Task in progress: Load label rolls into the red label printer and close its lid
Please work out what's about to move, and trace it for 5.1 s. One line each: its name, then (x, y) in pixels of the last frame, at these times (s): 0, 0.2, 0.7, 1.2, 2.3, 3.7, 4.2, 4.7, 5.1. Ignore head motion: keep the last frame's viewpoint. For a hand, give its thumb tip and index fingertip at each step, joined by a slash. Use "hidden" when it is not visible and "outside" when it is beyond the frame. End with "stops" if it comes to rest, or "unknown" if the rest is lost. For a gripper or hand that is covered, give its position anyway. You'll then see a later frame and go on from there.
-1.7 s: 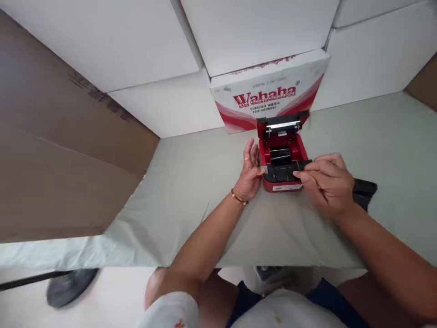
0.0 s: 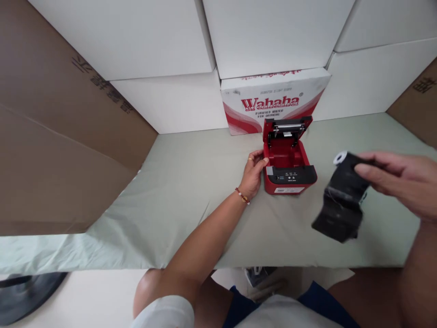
black label roll: (352, 170) (327, 203) (319, 206) stops
black label roll: (356, 192) (356, 192) (351, 190) hidden (282, 160) (282, 160) (282, 160) (282, 160) (279, 161)
left hand: (268, 156)/(263, 152) (269, 156)/(263, 152) (268, 156)/(263, 152) (266, 171)/(262, 154) (292, 188)/(303, 178) (268, 165)/(257, 144) (271, 165)/(256, 139) (264, 155)/(259, 146) (267, 156)/(259, 148)
right hand: (348, 165)/(339, 170) (329, 200)/(323, 199) (348, 192)/(343, 188) unknown

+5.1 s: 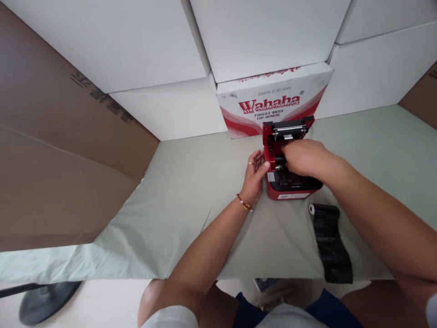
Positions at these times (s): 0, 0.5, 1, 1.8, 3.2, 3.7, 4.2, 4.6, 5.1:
black label roll: (324, 213) (324, 213) (324, 213) (316, 166) (288, 163) (288, 163) hidden hidden hidden
black label roll: (281, 164) (288, 159) (313, 172) (364, 199) stops
left hand: (268, 160)/(261, 151) (270, 159)/(265, 154) (268, 157)/(266, 155) (264, 160)/(262, 156) (294, 195)/(305, 187) (292, 194)/(304, 187) (293, 194)/(304, 187) stops

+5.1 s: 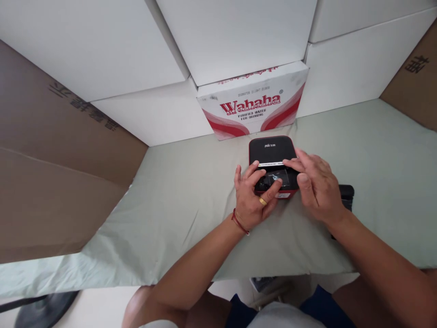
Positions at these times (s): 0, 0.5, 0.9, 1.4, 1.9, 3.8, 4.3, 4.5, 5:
black label roll: (345, 194) (345, 194) (345, 194) (345, 194) (345, 194) (345, 194) (339, 193) (345, 195) (285, 161)
left hand: (273, 192)/(281, 182) (274, 192)/(283, 181) (267, 194)/(256, 165) (253, 173)/(248, 155) (250, 168)/(241, 142) (249, 162)/(250, 161) (248, 174)/(252, 172) (247, 176)/(253, 174) (262, 202)/(261, 184)
right hand: (297, 175)/(289, 150) (293, 172)/(286, 160) (295, 173)/(286, 162) (290, 178)/(282, 162) (291, 186)/(278, 184) (307, 205)/(306, 199) (337, 191)/(328, 185) (345, 194)/(335, 189) (290, 166)/(286, 155)

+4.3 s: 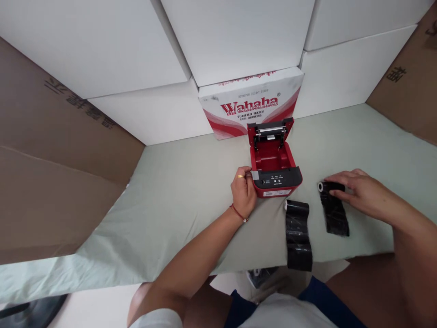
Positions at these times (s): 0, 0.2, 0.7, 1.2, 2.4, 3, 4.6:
black label roll: (332, 190) (337, 191) (283, 159) (267, 162) (270, 163) hidden (268, 163)
left hand: (248, 172)/(253, 171) (248, 174)/(254, 172) (264, 197)/(263, 180) (277, 195)/(284, 186) (285, 201)/(299, 192) (257, 180)/(263, 168) (252, 158)/(247, 149)
right hand: (330, 188)/(322, 182) (337, 190)/(328, 186) (288, 164)/(284, 155) (272, 157)/(267, 157) (291, 136)/(274, 138) (290, 166)/(277, 163) (269, 160)/(267, 161)

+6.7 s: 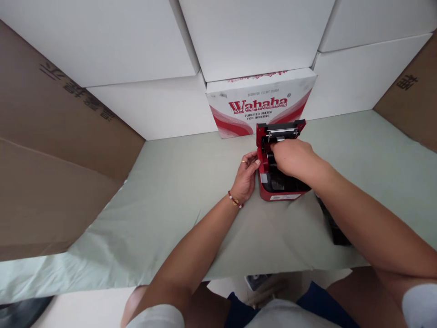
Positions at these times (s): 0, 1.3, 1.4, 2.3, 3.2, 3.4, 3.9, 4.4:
black label roll: (277, 161) (276, 164) (276, 164) (276, 164) (276, 164) (273, 163) (276, 158) (313, 213)
left hand: (259, 160)/(256, 154) (283, 195)/(292, 189) (283, 196)/(294, 189) (259, 174)/(250, 149) (257, 163)/(253, 150) (258, 163)/(253, 154) (260, 163)/(256, 155) (260, 163)/(257, 156)
right hand: (278, 157)/(274, 158) (296, 108)/(283, 117) (295, 122)/(280, 132) (298, 187)/(285, 183) (286, 161)/(285, 173) (276, 160)/(275, 163) (271, 161)/(273, 155) (306, 214)/(301, 209)

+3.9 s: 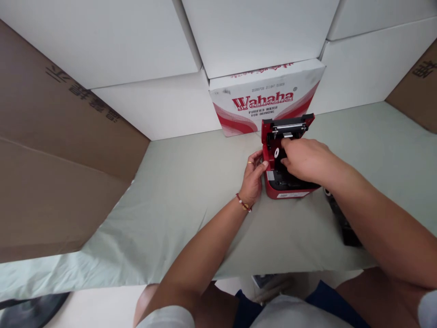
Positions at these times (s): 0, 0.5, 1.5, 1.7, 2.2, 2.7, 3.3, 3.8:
black label roll: (283, 155) (325, 211) (308, 209) stops
black label roll: (334, 200) (334, 200) (326, 158) (292, 157) (282, 162) stops
left hand: (268, 160)/(263, 152) (268, 160)/(263, 152) (256, 163)/(253, 156) (284, 192)/(283, 172) (296, 193)/(301, 177) (296, 194)/(307, 185) (294, 195)/(309, 187) (264, 170)/(252, 147)
right hand: (278, 158)/(280, 151) (317, 213)/(311, 207) (332, 171)/(322, 157) (296, 158)/(288, 151) (286, 157)/(279, 153) (307, 109)/(301, 98) (307, 164)/(292, 162) (312, 179)/(297, 177)

